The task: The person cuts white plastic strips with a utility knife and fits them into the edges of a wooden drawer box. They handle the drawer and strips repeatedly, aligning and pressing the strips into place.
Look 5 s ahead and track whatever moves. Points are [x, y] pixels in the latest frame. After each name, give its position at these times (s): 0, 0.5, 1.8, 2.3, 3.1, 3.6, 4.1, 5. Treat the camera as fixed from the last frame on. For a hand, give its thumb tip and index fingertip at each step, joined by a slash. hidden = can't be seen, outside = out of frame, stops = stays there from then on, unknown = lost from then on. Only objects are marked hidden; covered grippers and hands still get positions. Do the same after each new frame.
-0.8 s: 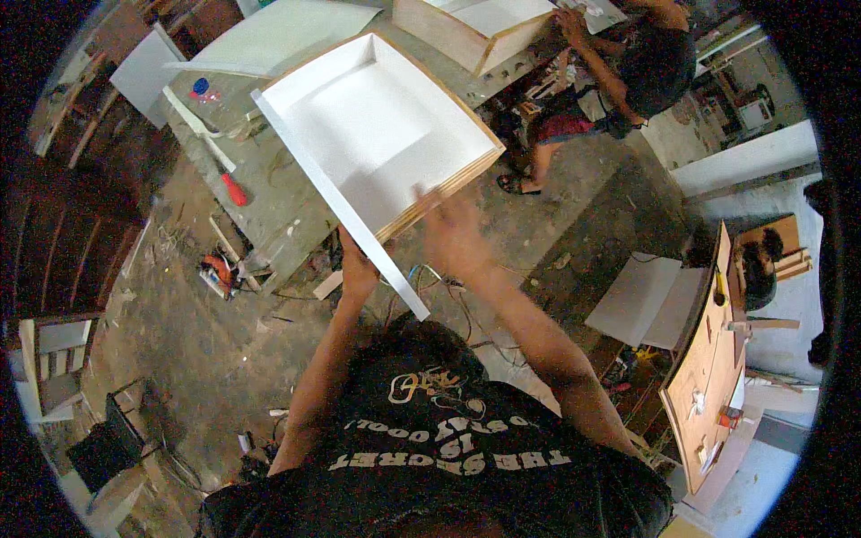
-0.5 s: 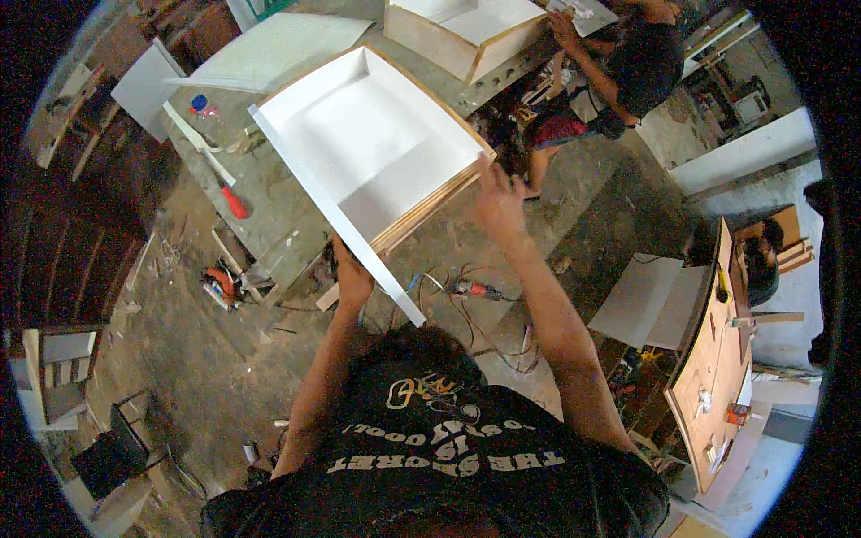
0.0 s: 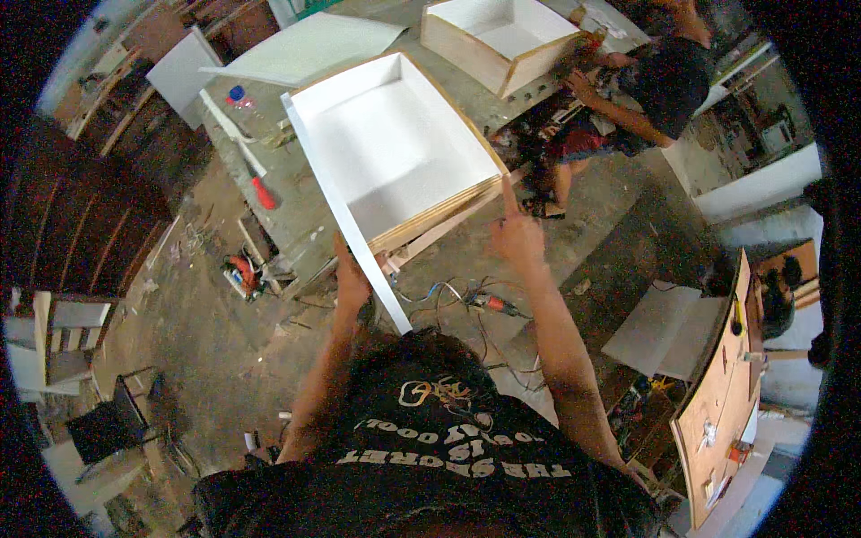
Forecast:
left hand: [384, 255]/[338, 228] [375, 259]/[330, 237] [354, 226]/[326, 211] [369, 251]/[343, 217] [375, 257]/[354, 226] [265, 239]/[260, 223] [241, 165]/[238, 155] [249, 133]/[251, 128]
right hand: [502, 223]/[509, 177] [477, 232]/[483, 186] [414, 263]/[437, 221] [404, 264]/[442, 217] [457, 299]/[457, 286] [413, 358]/[415, 350] [321, 216]/[331, 197] [328, 230]/[332, 214]

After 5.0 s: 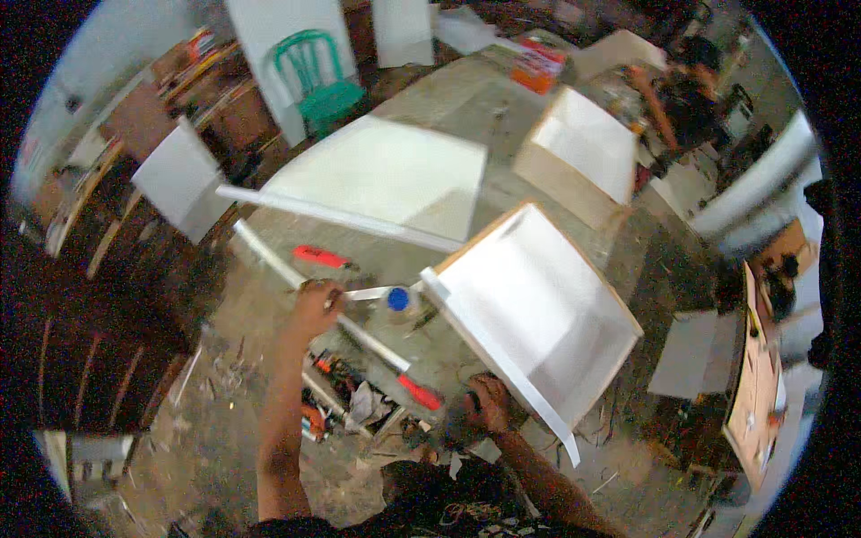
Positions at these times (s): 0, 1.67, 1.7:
long white plastic strip: [320, 296] [276, 192] [280, 202]
right hand: [469, 399]/[472, 382] [380, 345]/[389, 305] [367, 320]/[380, 273]

